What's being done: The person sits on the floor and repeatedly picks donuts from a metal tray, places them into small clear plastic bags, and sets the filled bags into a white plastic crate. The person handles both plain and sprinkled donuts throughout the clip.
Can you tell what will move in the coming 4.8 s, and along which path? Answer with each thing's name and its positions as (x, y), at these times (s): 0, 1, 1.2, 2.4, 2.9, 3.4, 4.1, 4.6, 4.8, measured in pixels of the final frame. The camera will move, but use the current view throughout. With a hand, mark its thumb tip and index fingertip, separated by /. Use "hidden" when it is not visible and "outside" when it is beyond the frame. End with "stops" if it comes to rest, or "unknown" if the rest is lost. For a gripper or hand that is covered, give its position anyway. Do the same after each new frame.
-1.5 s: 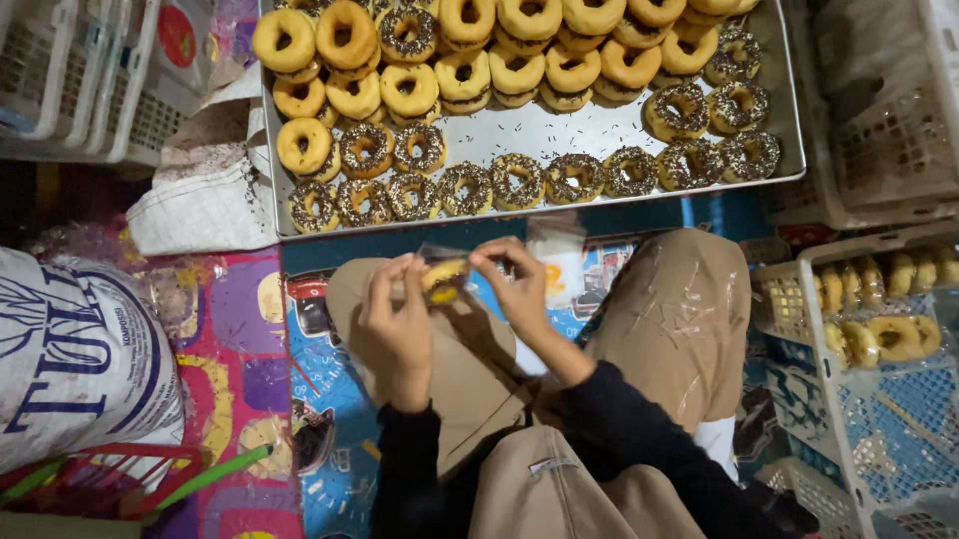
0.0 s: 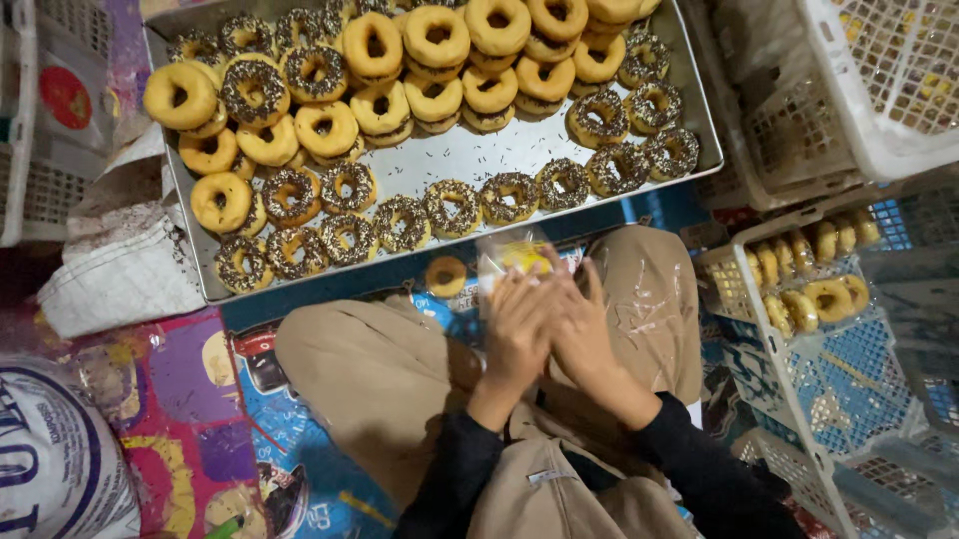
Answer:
chocolate sprinkled donut: (598, 118) (537, 231) (500, 329) (516, 419) (534, 390) (429, 387) (445, 283) (439, 271) (439, 271)
clear plastic bag with yellow logo: (517, 266) (407, 300) (417, 309) (515, 408) (529, 396) (427, 375) (444, 282) (439, 273) (439, 273)
clear plastic bag with yellow logo: hidden (497, 298) (497, 298) (497, 298) (497, 298) (497, 298) (494, 277) (540, 262) (507, 306)
left hand: (568, 308)/(567, 278) (348, 294)/(378, 265) (379, 297)/(393, 271) (507, 379)/(489, 374) (491, 426)/(496, 421) (388, 340)/(382, 351) (430, 276)/(411, 283) (568, 320)/(563, 286) (462, 286)/(476, 272)
right hand: (543, 303)/(529, 270) (552, 235)/(557, 192) (512, 353)/(517, 303) (530, 369)/(509, 354) (529, 417)/(516, 430) (458, 381)/(436, 332) (497, 282)/(509, 268) (551, 310)/(546, 286) (538, 392)/(501, 333)

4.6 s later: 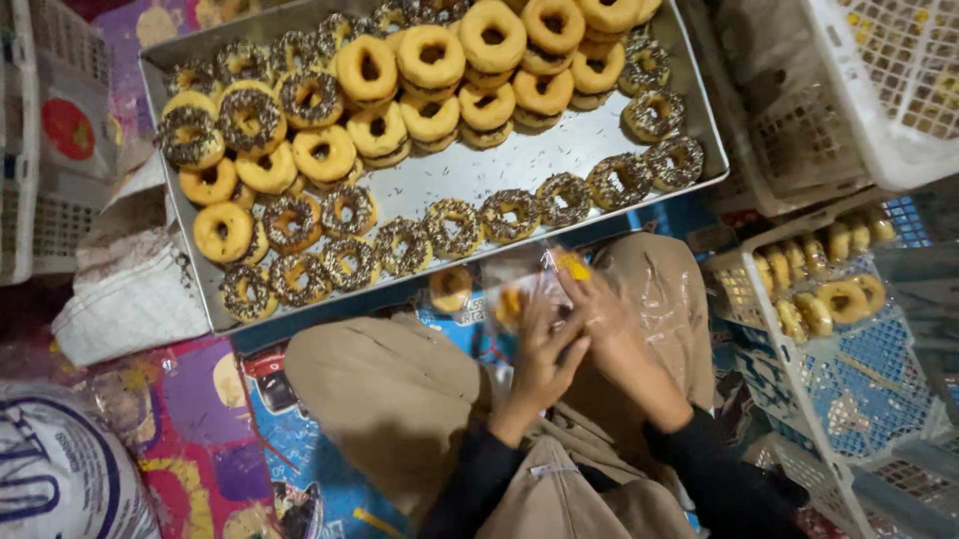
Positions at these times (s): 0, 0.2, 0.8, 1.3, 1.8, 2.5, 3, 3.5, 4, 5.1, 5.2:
chocolate sprinkled donut: (450, 287) (450, 287) (450, 287) (450, 287) (450, 287) (450, 287) (450, 287) (450, 287) hidden outside outside
chocolate sprinkled donut: (653, 115) (653, 115) (643, 114) (482, 347) (472, 362) (528, 420) (447, 432) (413, 372) (462, 301) (948, 308) (948, 311)
clear plastic bag with yellow logo: (551, 279) (517, 326) (416, 361) (464, 342) (461, 349) (528, 423) (441, 418) (412, 375) (463, 301) (945, 309) (945, 312)
left hand: (581, 341)/(575, 306) (471, 305)/(486, 290) (383, 341)/(398, 325) (419, 334)/(441, 302) (410, 353)/(388, 338) (512, 460)/(507, 456) (404, 374)/(403, 371) (392, 388)/(387, 394) (459, 279)/(456, 284) (511, 332)/(515, 326) (513, 334)/(517, 329)
right hand: (563, 327)/(557, 302) (551, 416)/(512, 355) (671, 130)/(674, 82) (504, 383)/(522, 348) (488, 397)/(484, 385) (549, 451)/(530, 454) (495, 407)/(476, 353) (432, 378)/(439, 390) (460, 301)/(471, 288) (946, 297)/(957, 273) (947, 300)/(955, 274)

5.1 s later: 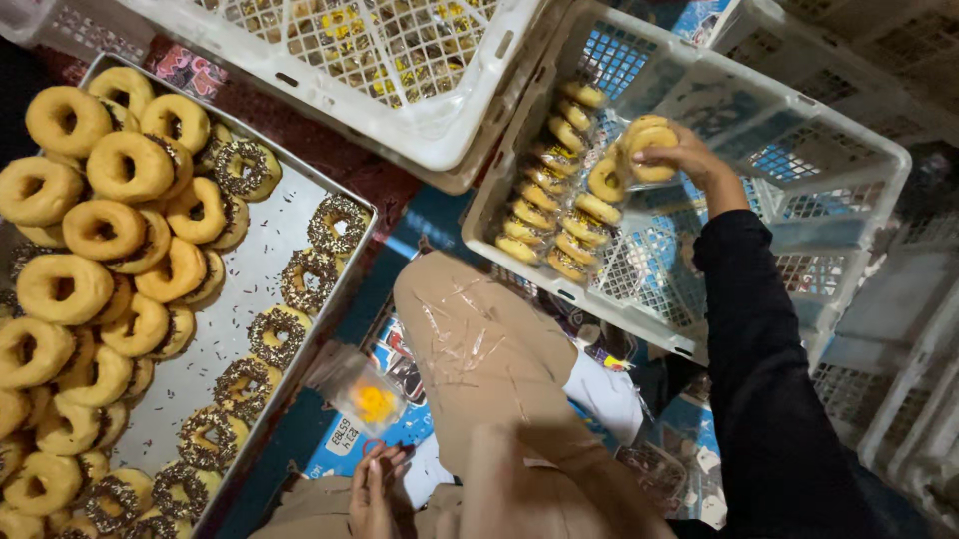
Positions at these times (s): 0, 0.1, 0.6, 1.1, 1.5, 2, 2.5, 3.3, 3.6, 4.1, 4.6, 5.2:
chocolate sprinkled donut in a clear bag: (649, 154) (648, 157) (634, 138) (620, 120) (617, 137) (614, 156) (617, 173) stops
chocolate sprinkled donut: (646, 139) (646, 140) (636, 122) (626, 106) (620, 121) (614, 139) (627, 156) stops
chocolate sprinkled donut: (653, 150) (656, 152) (634, 138) (639, 92) (624, 129) (622, 123) (638, 141) stops
chocolate sprinkled donut: (132, 504) (132, 504) (132, 504) (132, 504) (132, 504) (132, 504) (132, 504) (132, 504) (132, 504) (132, 504) (132, 504) outside
clear plastic bag with yellow logo: hidden hidden hidden (623, 106) (617, 122) (611, 140) (615, 146) hidden hidden hidden hidden hidden
clear plastic bag with yellow logo: (653, 151) (656, 154) (633, 141) (639, 92) (623, 131) (622, 123) (638, 141) stops
clear plastic bag with yellow logo: (360, 392) (360, 392) (360, 392) (360, 392) (360, 392) (360, 392) (360, 392) (360, 392) (360, 392) (362, 407) outside outside
left hand: (372, 462)/(380, 446) (374, 463)/(382, 448) (380, 464)/(385, 450) (389, 463)/(392, 450) (392, 464)/(394, 451) (397, 462)/(397, 450) (397, 460)/(397, 446) (396, 472)/(396, 458) (382, 460)/(361, 452) (350, 457)/(330, 459) outside outside
right hand: (634, 154)/(632, 122) (636, 156)/(632, 124) (625, 133)/(613, 145) (612, 126)/(645, 79) (618, 118)/(610, 127) (606, 159)/(635, 105) (642, 151)/(644, 139) (585, 125)/(593, 110) (457, 408)/(437, 398) (359, 431)/(358, 421) outside outside/(88, 536)

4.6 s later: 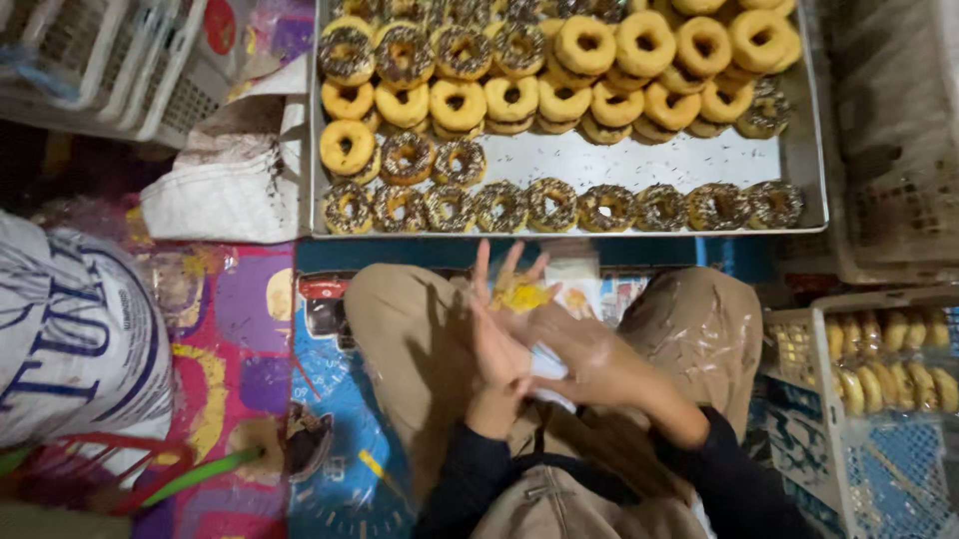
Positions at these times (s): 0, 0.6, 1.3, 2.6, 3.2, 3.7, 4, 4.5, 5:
chocolate sprinkled donut: (458, 163) (477, 168) (501, 280) (521, 397) (460, 329) (509, 256) (502, 263) stops
clear plastic bag with yellow logo: (527, 304) (391, 288) (491, 281) (532, 399) (466, 330) (512, 255) (503, 265) stops
clear plastic bag with yellow logo: hidden (577, 295) (577, 295) (577, 295) (577, 295) (579, 277) (579, 280) (614, 290) (442, 290)
left hand: (476, 303)/(484, 265) (346, 273)/(366, 257) (474, 294)/(495, 228) (521, 376)/(516, 373) (443, 324)/(434, 338) (550, 268)/(532, 254) (577, 281)/(578, 294) (600, 345)/(576, 294) (397, 279)/(404, 267)
right hand: (532, 373)/(517, 315) (489, 181)/(495, 141) (539, 315)/(550, 273) (658, 309)/(667, 278) (495, 323)/(493, 333) (579, 297)/(584, 284) (586, 310)/(583, 292) (578, 320)/(583, 277) (530, 218)/(566, 186)

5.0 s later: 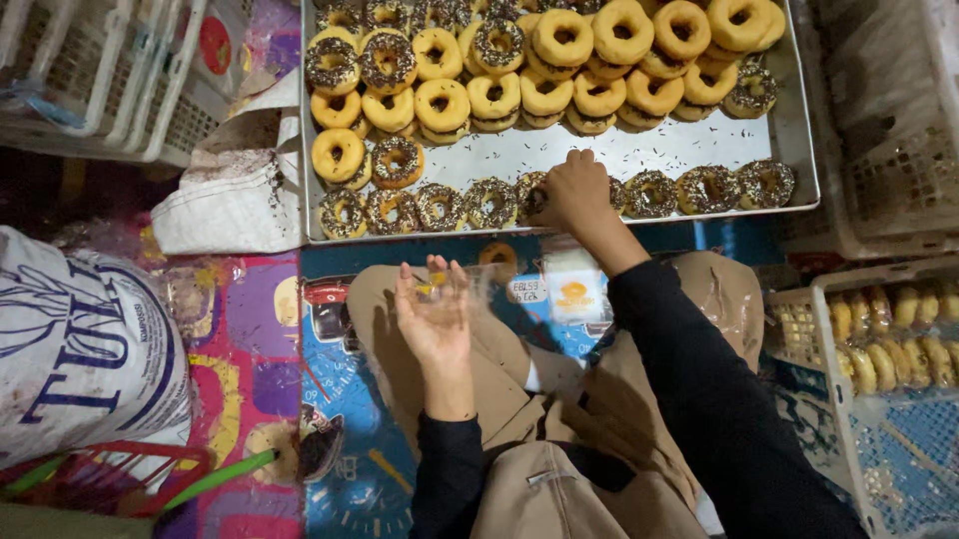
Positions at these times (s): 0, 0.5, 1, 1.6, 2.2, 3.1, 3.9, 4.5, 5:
chocolate sprinkled donut: (536, 198) (551, 321) (536, 309) (555, 327) (492, 331) (513, 273) (506, 263) stops
chocolate sprinkled donut: (490, 204) (490, 204) (490, 204) (490, 204) (490, 204) (490, 204) (493, 206) (527, 307) (506, 304)
clear plastic bag with yellow logo: (442, 292) (478, 295) (524, 316) (564, 336) (493, 317) (512, 275) (506, 265) stops
clear plastic bag with yellow logo: (574, 286) (574, 286) (574, 286) (574, 286) (574, 288) (573, 290) (417, 310) (456, 303) (500, 307)
left hand: (398, 283)/(404, 271) (443, 274)/(448, 254) (512, 308)/(466, 279) (581, 369)/(575, 365) (471, 290)/(464, 296) (542, 277)/(522, 269) (385, 310)/(393, 304) (429, 296)/(439, 277) (491, 309)/(476, 276)
right hand: (527, 218)/(561, 185) (558, 342)/(572, 292) (550, 340)/(545, 322) (599, 392)/(598, 370) (512, 303)/(512, 284) (582, 299)/(582, 293) (484, 232)/(534, 193) (521, 341)/(533, 282) (542, 318)/(546, 301)

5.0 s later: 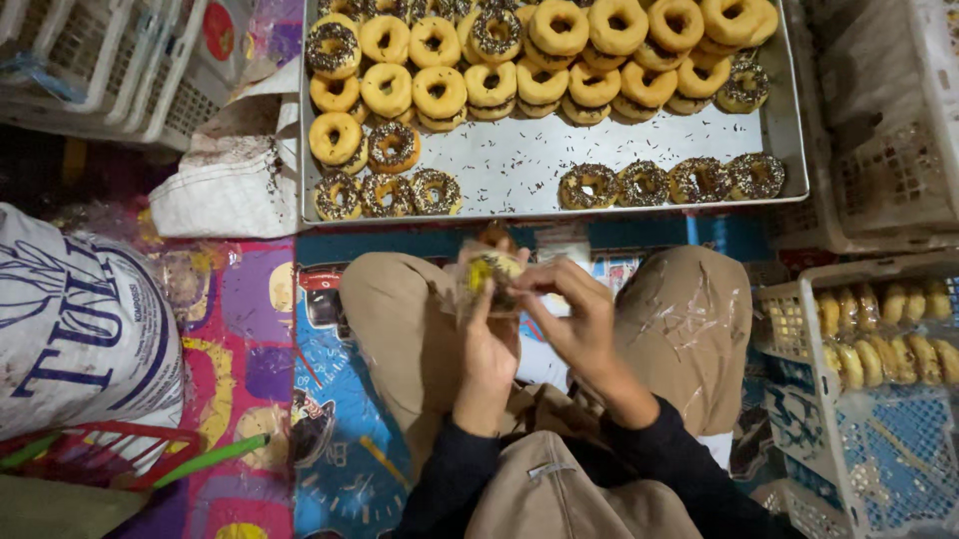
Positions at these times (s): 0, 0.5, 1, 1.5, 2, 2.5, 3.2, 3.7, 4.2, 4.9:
chocolate sprinkled donut: (493, 280) (513, 295) (542, 315) (520, 313) (547, 334) (530, 332) (465, 263) (496, 243) stops
clear plastic bag with yellow logo: (485, 280) (542, 315) (547, 322) (527, 320) (545, 337) (535, 334) (465, 261) (494, 244) stops
clear plastic bag with yellow logo: hidden hidden (570, 270) (570, 270) (570, 270) (570, 270) (570, 270) (562, 271) (593, 275) (658, 288)
left hand: (479, 286)/(464, 254) (566, 350)/(552, 304) (548, 356)/(545, 343) (522, 363)/(521, 344) (529, 366)/(523, 350) (524, 362)/(523, 352) (432, 257)/(425, 266) (473, 253)/(465, 264) (589, 278)/(591, 270) (578, 277)/(567, 250)
right hand: (527, 289)/(531, 272) (600, 331)/(576, 308) (576, 352)/(573, 328) (586, 355)/(583, 347) (554, 395)/(541, 362) (593, 343)/(597, 318) (493, 251)/(492, 264) (561, 267)/(566, 261) (590, 306)/(586, 293) (644, 323)/(636, 282)

